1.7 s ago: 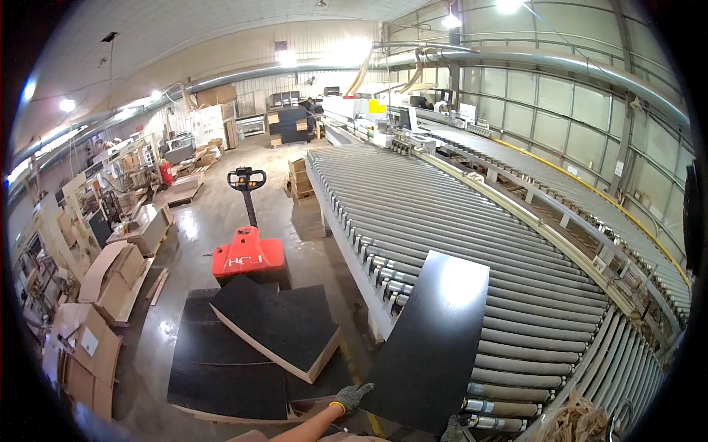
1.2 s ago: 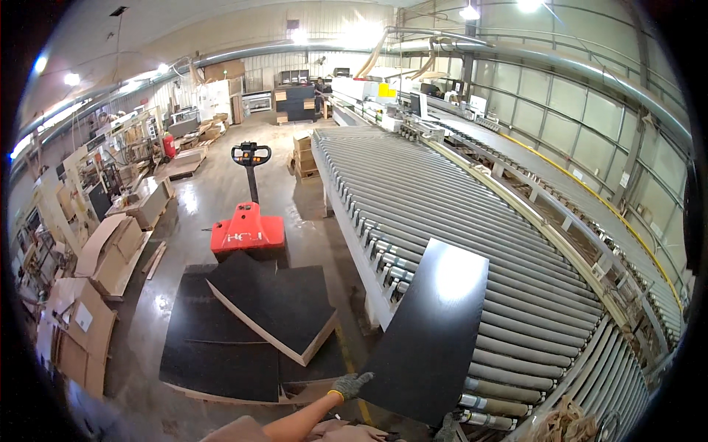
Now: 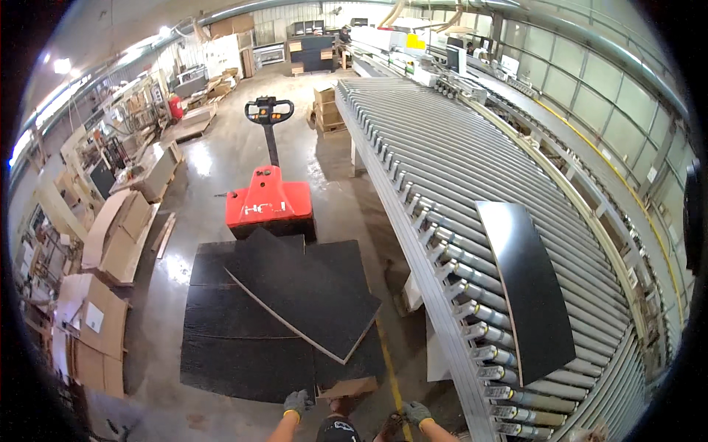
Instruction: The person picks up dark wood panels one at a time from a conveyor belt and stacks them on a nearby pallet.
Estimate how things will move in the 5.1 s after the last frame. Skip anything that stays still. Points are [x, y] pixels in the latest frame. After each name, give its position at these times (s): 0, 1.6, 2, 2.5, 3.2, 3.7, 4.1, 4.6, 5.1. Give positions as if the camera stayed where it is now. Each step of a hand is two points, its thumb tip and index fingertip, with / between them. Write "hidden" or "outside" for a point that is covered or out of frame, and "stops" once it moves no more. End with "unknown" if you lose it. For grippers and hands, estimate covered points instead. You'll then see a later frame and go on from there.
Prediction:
black wood-grain panel: [303, 293] [297, 313] [304, 343] [350, 328] [517, 350] [517, 337] [511, 336] [512, 334] [509, 328]
left hand: [308, 395]/[307, 394] [279, 371]/[291, 377] [286, 411]/[284, 413] [316, 409]/[313, 409] [439, 376]/[433, 368] [464, 363]/[450, 353] [447, 365]/[456, 357] [429, 368]/[450, 360] [425, 372]/[442, 364]
right hand: [403, 409]/[407, 407] [342, 348]/[360, 347] [358, 367]/[364, 378] [422, 390]/[423, 393] [500, 414]/[499, 415] [483, 427]/[479, 426] [493, 424]/[488, 422] [491, 423]/[494, 421] [485, 422]/[489, 418]

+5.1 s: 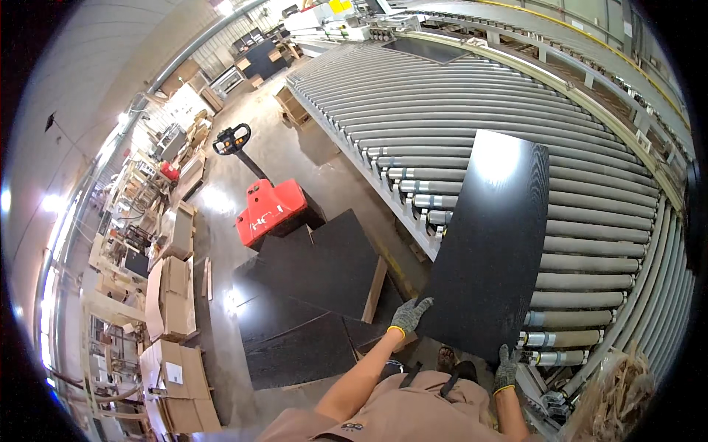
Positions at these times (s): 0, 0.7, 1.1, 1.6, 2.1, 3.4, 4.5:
black wood-grain panel: [491, 243] [496, 246] [498, 246] [502, 250] [514, 247] [500, 76] [500, 76]
black wood-grain panel: [315, 273] [315, 273] [315, 273] [315, 273] [315, 273] [300, 273] [291, 304]
left hand: [417, 310]/[433, 298] [421, 313]/[434, 301] [428, 323]/[440, 311] [440, 328]/[450, 317] [486, 349]/[484, 338] [331, 337]/[341, 340] [324, 351]/[331, 354]
right hand: [501, 351]/[509, 345] [510, 350]/[518, 345] [520, 354]/[518, 352] [528, 359]/[521, 356] [487, 376]/[489, 368] [361, 262]/[365, 244] [375, 293]/[378, 286]

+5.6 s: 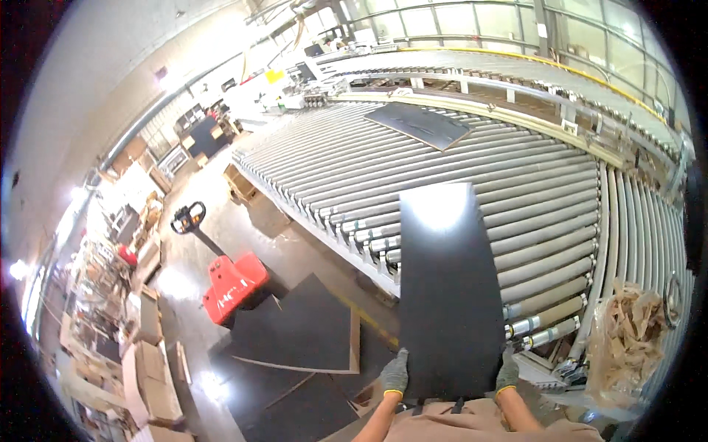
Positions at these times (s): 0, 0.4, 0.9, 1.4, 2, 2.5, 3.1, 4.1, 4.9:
black wood-grain panel: [448, 287] [475, 272] [465, 265] [480, 258] [484, 271] [491, 270] [504, 270] hidden [450, 121]
black wood-grain panel: [293, 337] [293, 337] [293, 337] [293, 337] [293, 337] [293, 337] [293, 337] [306, 344] [308, 371]
left hand: [401, 362]/[402, 352] [407, 340]/[411, 329] [415, 350]/[408, 346] [448, 371]/[457, 361] [392, 412]/[393, 404] [416, 402]/[418, 400] [418, 405]/[417, 406] [363, 415]/[362, 411] [303, 418]/[314, 421]
right hand: [507, 349]/[501, 358] [499, 361]/[501, 362] [496, 362]/[485, 361] [481, 352]/[472, 354] [529, 368]/[521, 372] [541, 373]/[533, 376] [567, 382]/[561, 386] [342, 321]/[342, 309] [342, 380]/[354, 373]

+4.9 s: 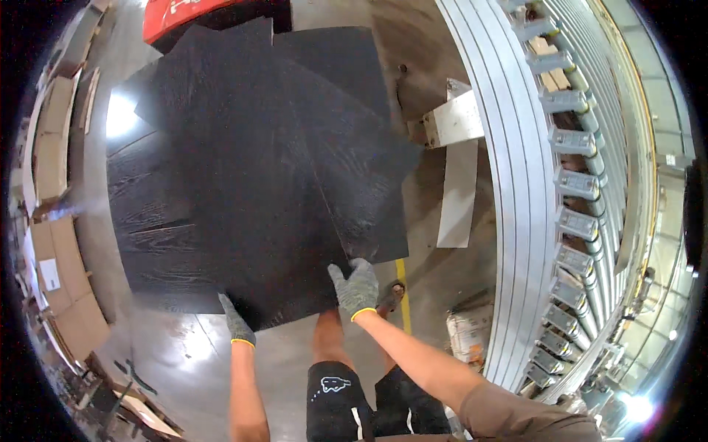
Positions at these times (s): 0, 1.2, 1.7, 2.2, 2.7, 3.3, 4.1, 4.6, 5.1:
black wood-grain panel: [252, 177] [530, 225] [540, 228] [549, 227] [546, 228] [551, 234] [545, 236] [563, 250] [567, 260]
left hand: [223, 295]/[236, 290] [452, 371]/[468, 356] [496, 336]/[506, 317] [518, 330]/[492, 312] [527, 337]/[500, 313] [530, 357]/[508, 336] [487, 355]/[501, 341] [515, 387]/[512, 375] [439, 353]/[437, 345]
right hand: [333, 270]/[356, 259] [537, 375]/[529, 366] [522, 373]/[511, 363] [533, 371]/[514, 359] [532, 362]/[516, 342] [530, 371]/[516, 355] [531, 378]/[523, 365] [520, 380]/[515, 372] [526, 385]/[519, 377]

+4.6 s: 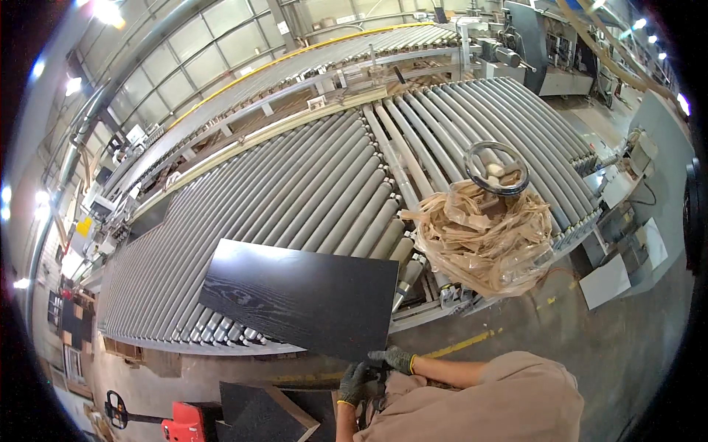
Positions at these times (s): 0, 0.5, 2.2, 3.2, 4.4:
black wood-grain panel: [301, 296] [285, 288] [84, 283] stops
black wood-grain panel: [265, 420] [265, 420] outside outside [259, 362]
left hand: [364, 369]/[364, 365] [339, 415]/[337, 414] [294, 430]/[307, 438] outside [324, 422]/[312, 418]
right hand: [372, 354]/[369, 355] [391, 333]/[390, 336] [320, 416]/[328, 414] [307, 424]/[311, 417] [358, 346]/[358, 342]

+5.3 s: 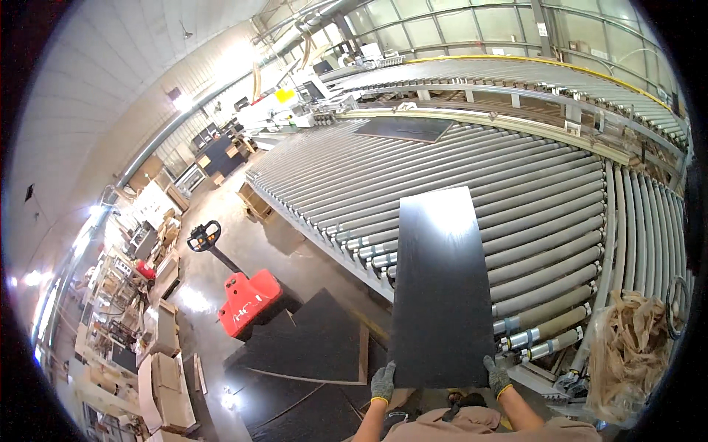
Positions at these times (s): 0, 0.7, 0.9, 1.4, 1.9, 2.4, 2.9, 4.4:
black wood-grain panel: [442, 287] [452, 287] [454, 287] [460, 288] [468, 279] [480, 261] stops
left hand: [388, 373]/[393, 362] [395, 369]/[398, 363] [394, 370]/[395, 363] [400, 372]/[399, 362] [419, 378]/[414, 360] [467, 398]/[477, 385] [404, 395]/[410, 387] [310, 414]/[324, 421]
right hand: [486, 357]/[488, 359] [494, 361]/[492, 360] [497, 361]/[493, 362] [503, 363]/[500, 363] [517, 363]/[506, 365] [502, 389]/[500, 390] [472, 392]/[472, 389] [350, 365]/[363, 364]

